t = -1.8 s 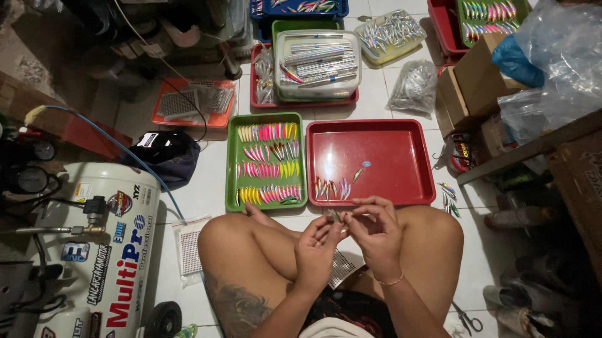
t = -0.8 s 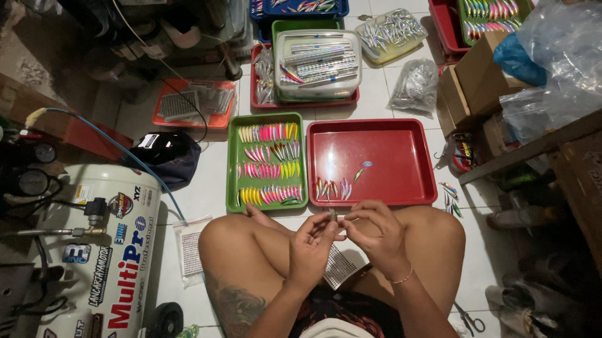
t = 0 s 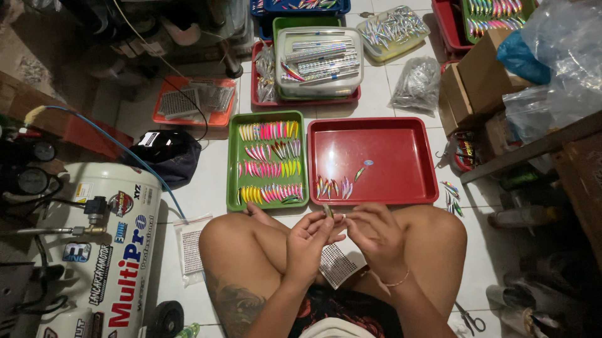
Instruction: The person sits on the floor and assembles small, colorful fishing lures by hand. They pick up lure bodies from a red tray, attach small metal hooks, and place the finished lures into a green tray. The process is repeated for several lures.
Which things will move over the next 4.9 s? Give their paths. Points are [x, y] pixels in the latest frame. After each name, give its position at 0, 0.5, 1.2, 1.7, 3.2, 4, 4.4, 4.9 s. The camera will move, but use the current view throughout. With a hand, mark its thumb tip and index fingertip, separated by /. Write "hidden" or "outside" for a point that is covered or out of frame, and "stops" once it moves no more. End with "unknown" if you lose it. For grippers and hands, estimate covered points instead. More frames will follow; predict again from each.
left hand: [329, 221]/[329, 217] [336, 227]/[334, 221] [339, 229]/[338, 223] [340, 231]/[341, 225] [337, 220]/[337, 212] [341, 227]/[346, 217] [341, 228]/[343, 220] [340, 231]/[341, 224]
right hand: [349, 221]/[350, 215] [340, 219]/[341, 211] [342, 221]/[340, 213] [348, 221]/[346, 213] [347, 222]/[348, 218] [337, 221]/[340, 216] stops

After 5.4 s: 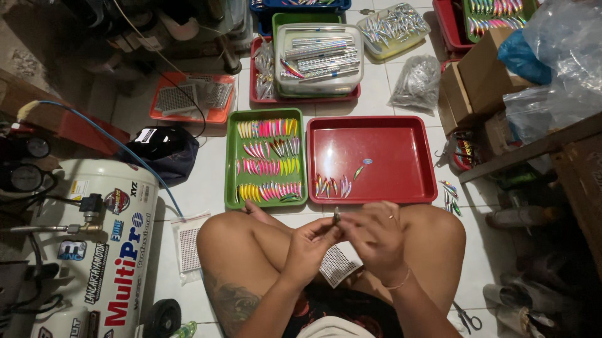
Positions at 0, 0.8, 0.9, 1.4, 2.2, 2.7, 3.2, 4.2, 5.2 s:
dark green fishing lure: [336, 216] hidden hidden hidden hidden hidden [288, 194] [288, 194] hidden
white sheet of lure eye stickers: [339, 264] [339, 264] [339, 264] [339, 264] [338, 257] [332, 245] [336, 193] [331, 195] [314, 179]
left hand: [340, 230]/[344, 220] [237, 188]/[233, 181] [236, 187]/[234, 183] [246, 194]/[242, 187] [281, 194]/[280, 192] [282, 189]/[283, 188] [234, 205]/[221, 207] [333, 202]/[327, 203] [318, 185]/[316, 182]
right hand: [342, 223]/[343, 216] [333, 200]/[335, 202] [330, 208]/[331, 209] [332, 209]/[331, 208] [329, 241]/[332, 232] [330, 231]/[332, 223] [350, 181]/[351, 175] [343, 178]/[350, 165] [342, 181]/[343, 179]

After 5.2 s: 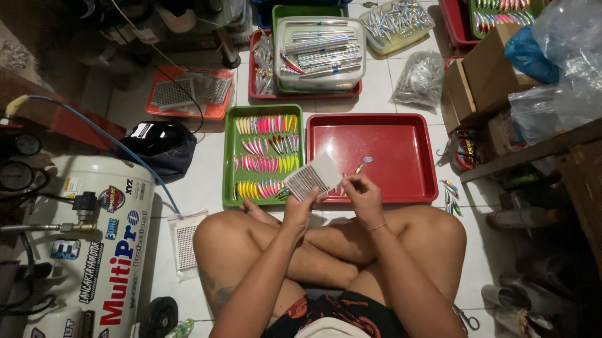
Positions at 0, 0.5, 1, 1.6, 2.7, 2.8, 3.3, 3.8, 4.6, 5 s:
white sheet of lure eye stickers: [313, 178] [310, 180] [314, 180] [310, 184] [317, 184] [318, 183] [343, 251] stops
green and yellow fishing lure: [359, 169] [359, 169] [359, 169] [359, 169] [359, 169] [359, 168] [357, 166] [356, 165] [307, 199] [325, 211]
left hand: [318, 185]/[316, 182] [322, 186]/[319, 185] [320, 187]/[317, 189] [325, 193]/[321, 191] [327, 196]/[323, 192] [326, 196]/[320, 194] [340, 254]/[338, 238] [325, 201]/[321, 200] [310, 204]/[311, 199] [329, 219]/[330, 208]
right hand: [342, 182]/[343, 179] [329, 190]/[338, 175] [335, 189]/[343, 175] [332, 192]/[343, 171] [333, 192]/[342, 174] [336, 189]/[350, 170] [354, 167]/[361, 174] [352, 161]/[357, 168] [341, 199]/[340, 195] [340, 212]/[341, 205]

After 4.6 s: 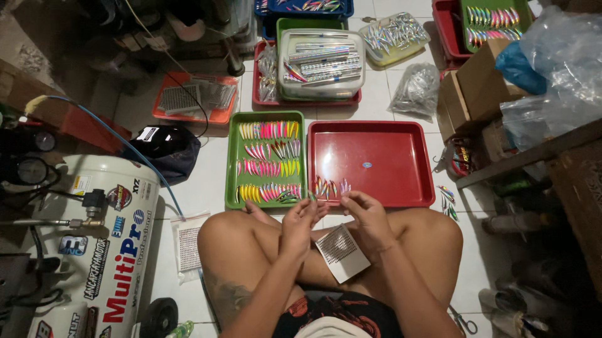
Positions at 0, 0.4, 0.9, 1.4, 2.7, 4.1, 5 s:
green and yellow fishing lure: [311, 197] [329, 206] [325, 205] [330, 208] [337, 213] [325, 208] [335, 216]
left hand: [314, 202]/[314, 199] [333, 215]/[334, 205] [328, 214]/[330, 207] [334, 218]/[334, 211] [339, 227]/[337, 219] [328, 216]/[334, 210] [339, 227]/[343, 216]
right hand: [343, 198]/[343, 194] [344, 208]/[345, 201] [340, 212]/[341, 203] [346, 211]/[349, 209] [349, 217]/[348, 211] [348, 216]/[350, 213] [338, 222]/[341, 216]

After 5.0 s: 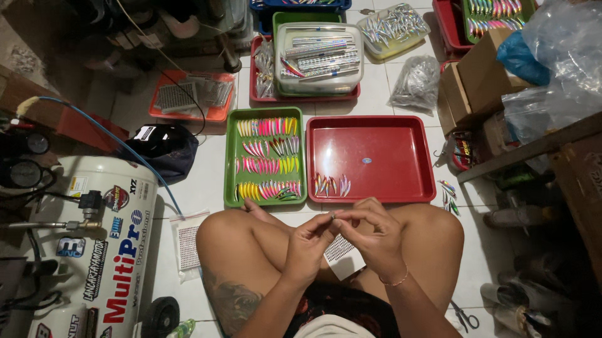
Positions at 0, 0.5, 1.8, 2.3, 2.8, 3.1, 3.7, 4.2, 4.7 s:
green and yellow fishing lure: [332, 215] [331, 215] [279, 190] [281, 191] [280, 193] hidden hidden hidden hidden
purple and pink fishing lure: [347, 188] [347, 188] [347, 188] [347, 188] [350, 184] [346, 179] [320, 200] [325, 202] [332, 207]
left hand: [337, 226]/[340, 214] [338, 229]/[339, 218] [273, 188]/[270, 186] [277, 185]/[270, 186] [274, 176]/[274, 176] [295, 172]/[294, 173] [323, 199]/[322, 200] [327, 206]/[327, 200] [335, 212]/[338, 204]
right hand: [335, 221]/[338, 215] [334, 222]/[337, 215] [355, 173]/[358, 171] [346, 189]/[356, 189] [349, 191]/[358, 187] [341, 180]/[354, 179] [325, 210]/[328, 204] [351, 204]/[355, 189] [349, 206]/[359, 188]

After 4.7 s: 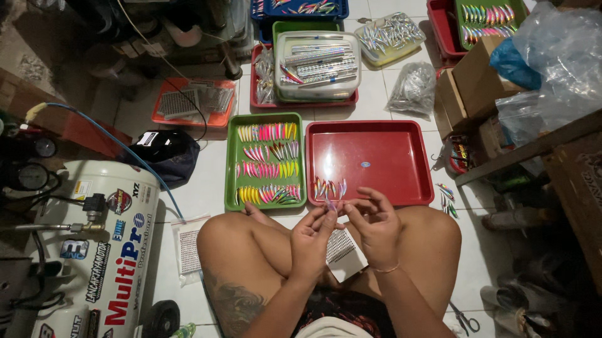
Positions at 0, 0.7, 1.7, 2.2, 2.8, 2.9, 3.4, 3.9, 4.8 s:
right hand: [347, 207]/[358, 190] [343, 208]/[344, 205] [339, 212]/[340, 207] [340, 213]/[340, 209] [352, 215]/[360, 197] [347, 215]/[349, 209] [342, 212]/[346, 211] [344, 211]/[346, 210] [337, 213]/[339, 211]

